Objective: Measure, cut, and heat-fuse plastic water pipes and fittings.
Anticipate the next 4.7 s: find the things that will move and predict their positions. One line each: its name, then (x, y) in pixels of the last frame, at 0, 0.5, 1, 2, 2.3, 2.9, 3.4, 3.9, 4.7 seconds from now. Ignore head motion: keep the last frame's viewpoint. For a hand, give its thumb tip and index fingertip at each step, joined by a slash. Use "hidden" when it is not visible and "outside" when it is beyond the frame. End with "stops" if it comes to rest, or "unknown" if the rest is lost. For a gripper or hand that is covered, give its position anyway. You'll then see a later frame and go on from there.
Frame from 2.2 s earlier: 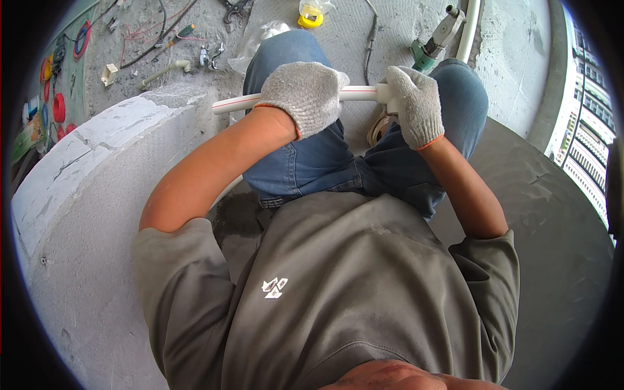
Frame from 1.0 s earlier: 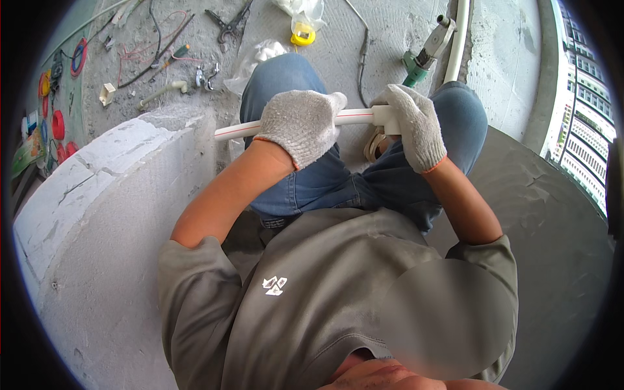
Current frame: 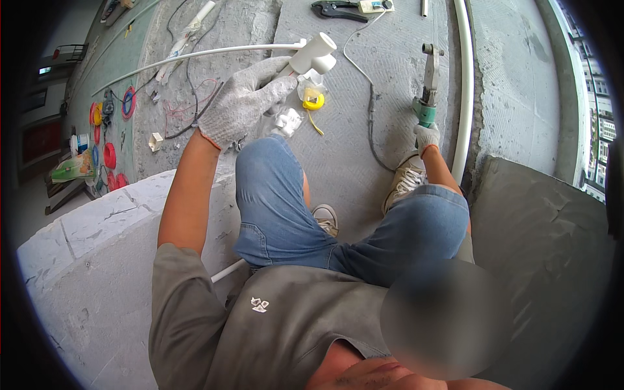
short white pipe with tee fitting: (297, 64) (268, 66) (253, 92) (311, 360) (381, 374) (420, 383) (418, 379) (404, 377) (406, 373)
green pipe fusion welder: (428, 96) (464, 59) (471, 9) (218, 168) (213, 283) (222, 353) (289, 349) (373, 351) (388, 372)
left hand: (290, 81)/(295, 65) (267, 71)/(273, 63) (253, 97)/(263, 95) (294, 354)/(294, 353) (374, 374)/(374, 372) (412, 389)/(411, 383) (409, 385)/(406, 381) (401, 376)/(401, 380) (404, 373)/(406, 374)
right hand: (415, 129)/(418, 123) (476, 100)/(482, 93) (486, 47)/(497, 32) (261, 167)/(249, 159) (242, 265)/(221, 260) (234, 347)/(225, 351) (299, 345)/(292, 343) (380, 318)/(378, 313) (403, 330)/(405, 324)

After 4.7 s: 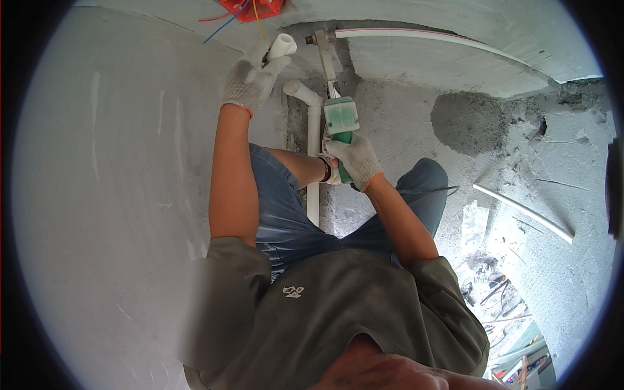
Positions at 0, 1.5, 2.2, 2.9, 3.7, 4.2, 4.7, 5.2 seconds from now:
short white pipe with tee fitting: (277, 53) (253, 123) (255, 133) (247, 117) (271, 82) (387, 86) (398, 89) (356, 93)
green pipe fusion welder: (336, 102) (352, 168) (359, 185) (339, 120) (368, 161) (435, 305) (423, 246) (439, 214)
left hand: (283, 56)/(275, 44) (294, 115)/(289, 95) (310, 129)/(297, 115) (298, 93)/(271, 88) (296, 85)/(280, 78) (390, 102)/(388, 92) (390, 102)/(394, 95) (373, 108)/(379, 96)
right hand: (331, 145)/(331, 149) (348, 212)/(350, 213) (356, 235)/(358, 232) (338, 165)/(339, 169) (396, 215)/(398, 206) (411, 304)/(410, 308) (409, 272)/(415, 271) (427, 238)/(441, 236)

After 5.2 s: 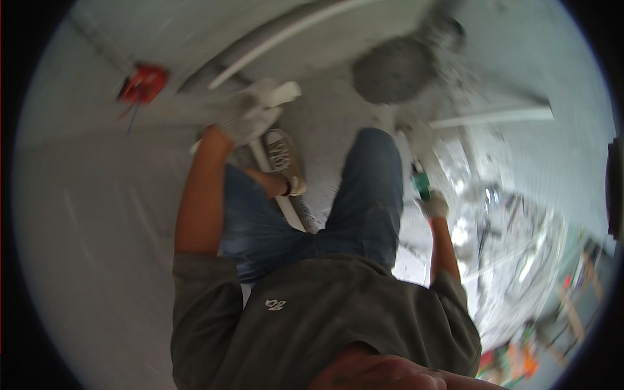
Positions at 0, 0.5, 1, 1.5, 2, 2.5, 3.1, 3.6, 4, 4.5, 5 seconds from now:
short white pipe with tee fitting: (253, 110) (229, 115) (256, 87) (307, 66) (272, 94) (240, 93) (233, 102) (238, 97) (243, 91) (239, 101) (240, 100)
yellow tape measure: (450, 253) (450, 253) (450, 253) (447, 251) (456, 255) (417, 154) (355, 25) (382, 4) (392, 14) (386, 27) (372, 6)
left hand: (273, 114)/(274, 101) (263, 112)/(263, 105) (262, 102)/(262, 80) (316, 39)/(321, 42) (278, 65)/(278, 69) (221, 70)/(218, 67) (215, 80)/(213, 79) (218, 72)/(216, 71) (224, 69)/(220, 66) (222, 77)/(217, 76) (222, 78)/(220, 73)
right hand: (416, 199)/(429, 190) (286, 106)/(286, 89) (389, 170)/(393, 163) (433, 256)/(451, 252) (463, 252)/(463, 249) (432, 148)/(418, 132) (352, 13)/(369, 4) (372, 2)/outside (381, 0)/outside (385, 12)/(383, 6) outside

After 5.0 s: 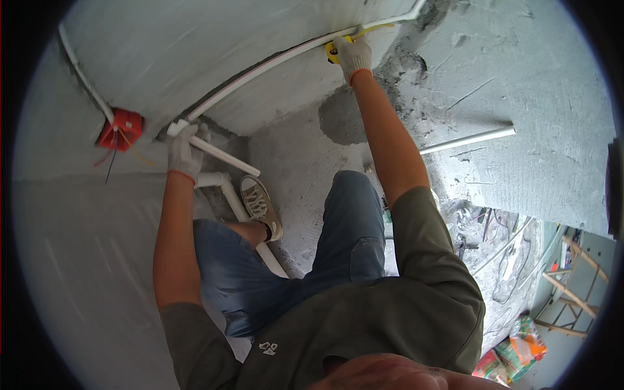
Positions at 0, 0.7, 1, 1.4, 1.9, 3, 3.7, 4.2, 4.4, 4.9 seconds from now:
short white pipe with tee fitting: (213, 150) (212, 147) (212, 147) (236, 157) (224, 171) (205, 170) (239, 127) (237, 96) (239, 93) (242, 89)
yellow tape measure: (337, 50) (344, 54) (342, 73) (226, 137) (212, 161) (316, 164) (341, 144) (374, 133) (367, 134) (358, 111)
left hand: (194, 127)/(192, 121) (192, 122)/(191, 116) (198, 123)/(193, 121) (228, 124)/(231, 118) (228, 135)/(228, 133) (215, 140)/(213, 131) (225, 131)/(223, 127) (213, 105)/(215, 103) (215, 104)/(217, 102) (219, 103)/(220, 100)
right hand: (335, 40)/(352, 28) (337, 46)/(348, 41) (345, 60)/(344, 54) (240, 108)/(238, 96) (232, 158)/(218, 117) (312, 147)/(307, 154) (337, 126)/(331, 127) (365, 117)/(362, 117) (356, 117)/(354, 117) (336, 91)/(342, 88)

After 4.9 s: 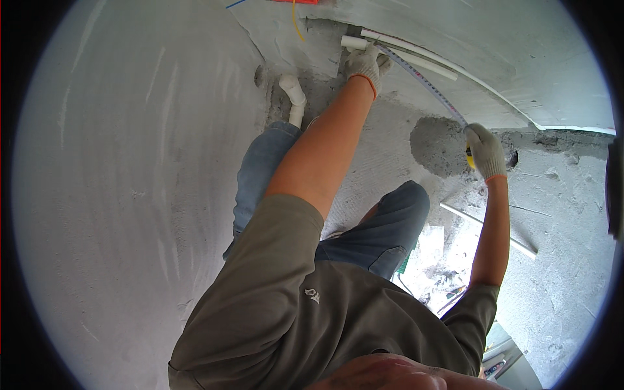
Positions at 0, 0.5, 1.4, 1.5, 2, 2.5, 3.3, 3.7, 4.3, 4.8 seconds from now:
short white pipe with tee fitting: (400, 55) (393, 55) (387, 52) stops
yellow tape measure: (471, 157) (457, 101) (454, 94) stops
right hand: (469, 130)/(469, 129) (445, 71)/(448, 77) (437, 66)/(441, 71) (437, 67)/(440, 71) (437, 62)/(441, 65) stops

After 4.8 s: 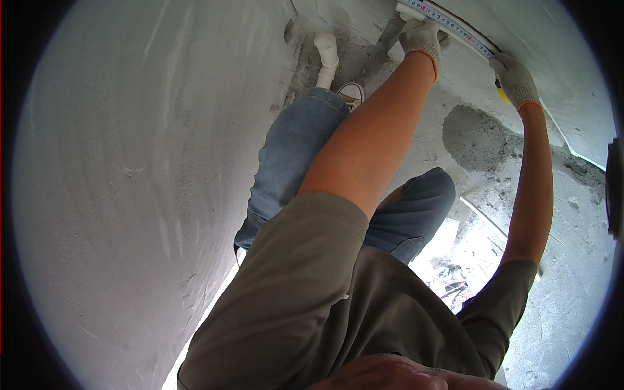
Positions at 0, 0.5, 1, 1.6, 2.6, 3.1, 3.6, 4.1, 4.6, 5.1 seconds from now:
short white pipe with tee fitting: (443, 29) (443, 30) (442, 30) (447, 34) (441, 30) (440, 30) (444, 35) (447, 50) (524, 229) (477, 283)
yellow tape measure: (502, 92) (502, 92) (501, 91) (503, 94) (500, 89) (499, 90) (500, 99) (429, 266) (432, 273) (437, 292)
left hand: (433, 19)/(427, 18) (433, 19)/(429, 18) (432, 19)/(429, 18) (430, 19)/(426, 18) (434, 18)/(428, 11) (433, 18)/(433, 18) (429, 20)/(426, 16) (433, 26)/(430, 19) (534, 237)/(534, 230) (487, 282)/(488, 285)
right hand: (493, 57)/(493, 60) (492, 57)/(493, 59) (492, 56)/(493, 57) (493, 57)/(494, 58) (491, 55)/(493, 56) (491, 56)/(493, 57) (495, 68)/(495, 68) (446, 256)/(437, 252) (446, 278)/(444, 268) (453, 293)/(449, 285)

